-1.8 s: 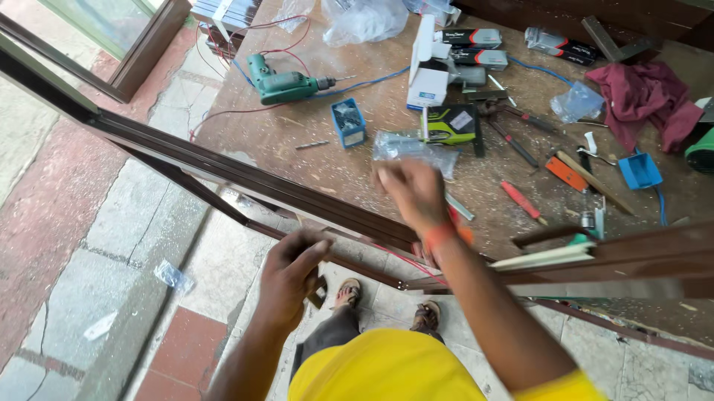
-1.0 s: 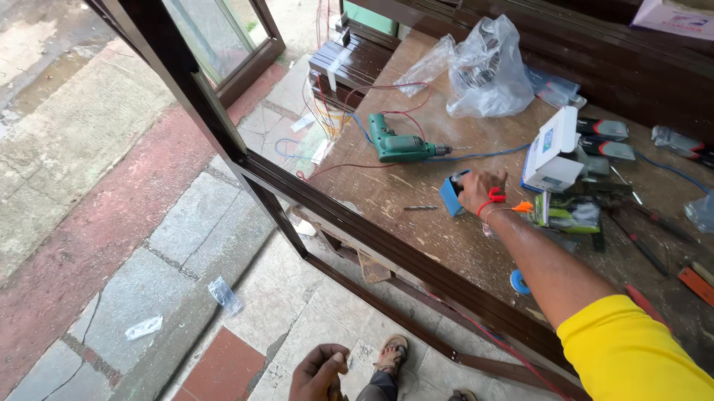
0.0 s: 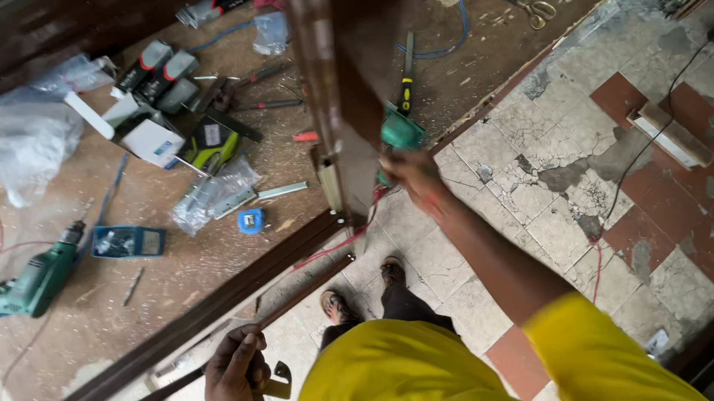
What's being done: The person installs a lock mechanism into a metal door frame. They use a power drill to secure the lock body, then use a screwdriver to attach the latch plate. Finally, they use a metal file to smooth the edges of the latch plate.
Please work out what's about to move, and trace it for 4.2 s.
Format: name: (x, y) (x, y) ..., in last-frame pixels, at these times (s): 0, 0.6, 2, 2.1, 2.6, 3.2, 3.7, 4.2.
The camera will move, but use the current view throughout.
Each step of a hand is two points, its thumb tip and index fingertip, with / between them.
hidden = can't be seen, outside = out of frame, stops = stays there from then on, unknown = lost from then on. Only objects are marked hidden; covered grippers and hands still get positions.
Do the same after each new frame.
brown metal door handle: (277, 382) outside (332, 245) (327, 238) (333, 246) (314, 257) (298, 256) (302, 258)
left hand: (247, 340)/(255, 332) (290, 384)/(292, 378) (338, 241)/(328, 234) (332, 241)/(317, 230) (326, 249)/(309, 241) (307, 264)/(298, 252) (293, 252)/(279, 240) (283, 267)/(267, 255)
right hand: (385, 163)/(384, 166) (343, 120)/(332, 121) (351, 229)/(348, 221) (351, 226)/(349, 210) (340, 241)/(322, 209) (332, 244)/(311, 203) (313, 241)/(289, 207) (315, 245)/(287, 186)

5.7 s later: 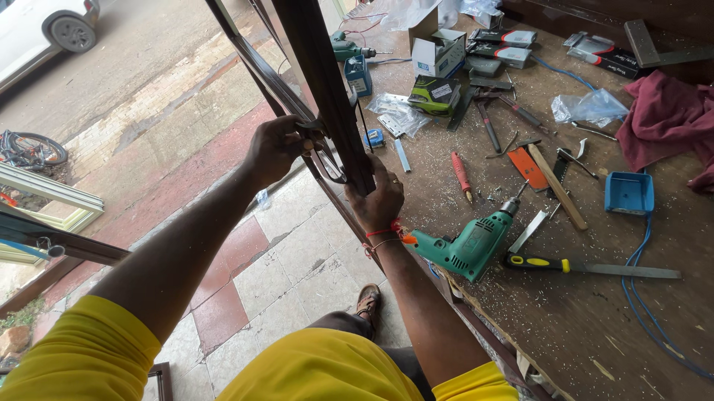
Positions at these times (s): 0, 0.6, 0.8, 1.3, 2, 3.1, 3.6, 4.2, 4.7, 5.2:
brown metal door handle: (324, 156) (323, 155) (320, 154) (325, 156) (325, 159) (340, 170) (343, 171) (333, 169) (336, 179) (348, 180)
green power drill with red cord: (474, 245) (474, 245) (474, 245) (474, 245) (474, 245) (474, 245) (474, 245) (474, 245) (477, 259) (328, 296)
left hand: (312, 141)/(317, 130) (311, 141)/(316, 130) (311, 141)/(317, 129) (313, 147)/(310, 139) (320, 149)/(319, 141) (346, 158)/(354, 144) (351, 157)/(362, 139) (352, 163)/(365, 149) (354, 164)/(368, 147) (370, 158)/(381, 144)
right hand: (344, 178)/(368, 145) (343, 181)/(366, 144) (337, 168)/(365, 150) (342, 171)/(364, 158) (346, 175)/(366, 157) (357, 190)/(377, 170) (360, 197)/(390, 174) (445, 245)/(473, 266) (460, 252)/(499, 292) (310, 308)/(393, 296)

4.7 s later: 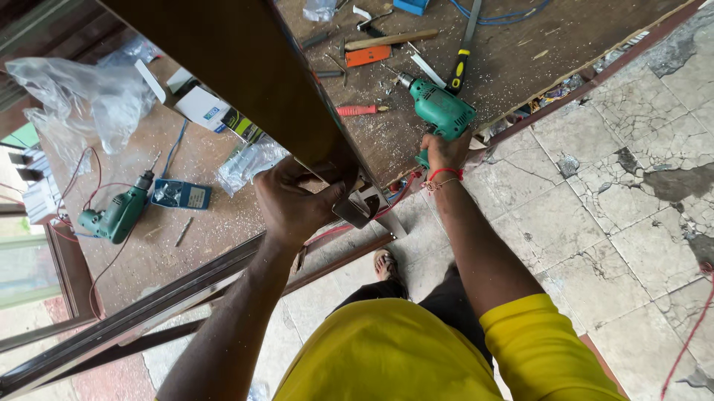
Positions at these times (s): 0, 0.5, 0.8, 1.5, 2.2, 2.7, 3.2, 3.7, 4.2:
green power drill with red cord: (442, 111) (538, 189) (496, 289) (459, 296) (440, 292) (437, 292) (429, 295) (428, 295) (424, 291)
left hand: (341, 183)/(328, 160) (337, 165)/(326, 146) (333, 162)/(325, 141) (331, 160)/(320, 140) (333, 164)/(319, 144) (334, 164)/(319, 146) (333, 162)/(325, 147) (332, 164)/(321, 148) (332, 166)/(318, 148)
right hand: (423, 131)/(461, 111) (529, 230)/(507, 157) (484, 326)/(511, 253) (459, 332)/(471, 270) (434, 324)/(449, 266) (428, 326)/(444, 268) (420, 329)/(433, 271) (419, 326)/(433, 270) (415, 319)/(431, 261)

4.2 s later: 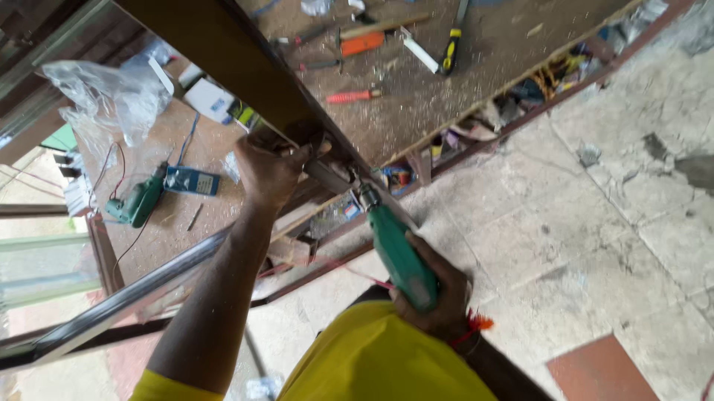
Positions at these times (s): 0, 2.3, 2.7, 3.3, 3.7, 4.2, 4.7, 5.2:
green power drill with red cord: (402, 254) hidden (523, 236) (419, 264) (391, 253) (407, 284) (405, 296) (409, 304)
left hand: (317, 141)/(304, 124) (400, 63)/(400, 64) (346, 60)/(347, 44) (285, 185)/(287, 178) (277, 200)/(279, 190) (284, 195)/(293, 198) (285, 202)/(295, 208) (296, 197)/(301, 205)

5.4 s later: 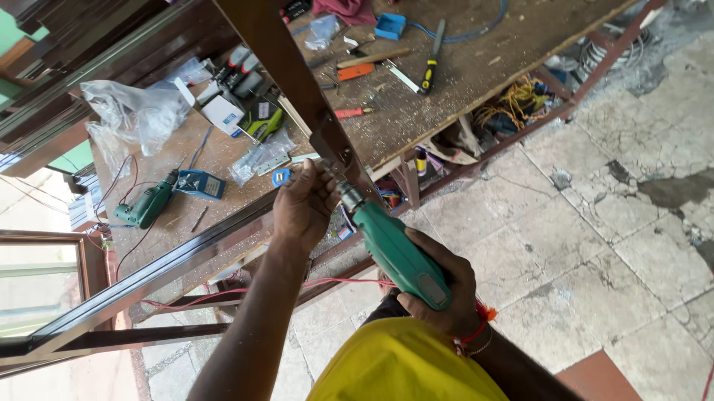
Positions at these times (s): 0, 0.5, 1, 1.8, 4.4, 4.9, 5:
green power drill with red cord: (398, 254) (385, 205) (383, 204) (384, 205) (540, 233) (466, 255) (454, 266)
left hand: (305, 164)/(319, 169) (298, 97)/(254, 59) (306, 82)/(287, 58) (305, 84)/(290, 58) (388, 75)/(390, 77) (251, 158)/(254, 160) (281, 192)/(280, 191)
right hand: (405, 295)/(411, 230) (384, 242)/(398, 187) (379, 240)/(396, 185) (382, 240)/(395, 184) (519, 260)/(555, 237) (466, 283)/(482, 228) (458, 296)/(470, 238)

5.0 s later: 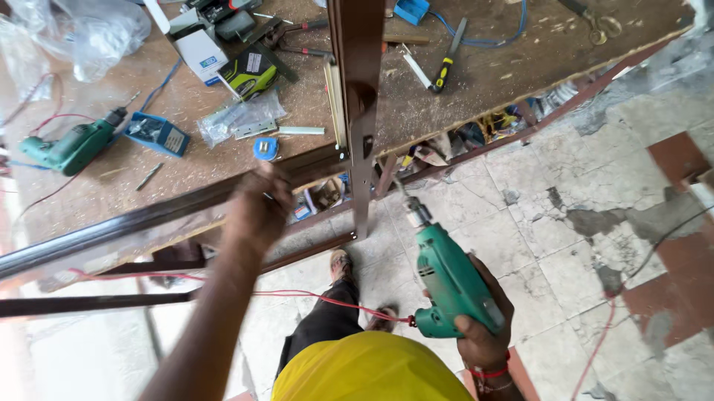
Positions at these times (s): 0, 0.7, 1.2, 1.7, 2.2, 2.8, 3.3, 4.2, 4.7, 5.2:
green power drill with red cord: (455, 283) (434, 312) (427, 314) (416, 259) (394, 207) (393, 205) (409, 226) (410, 309) (408, 310) (393, 230)
left hand: (271, 169)/(270, 168) (329, 206)/(338, 212) (326, 201)/(335, 209) (286, 110)/(305, 115) outside outside outside (313, 194)/(320, 188) (332, 208)/(332, 185) (320, 70)/(262, 19)
right hand: (462, 316)/(470, 256) (446, 356)/(450, 284) (438, 357)/(442, 284) (411, 300)/(435, 241) (383, 245)/(410, 192) (380, 243)/(409, 185) (403, 264)/(424, 207) (416, 354)/(418, 284) (415, 352)/(418, 287) (386, 263)/(407, 218)

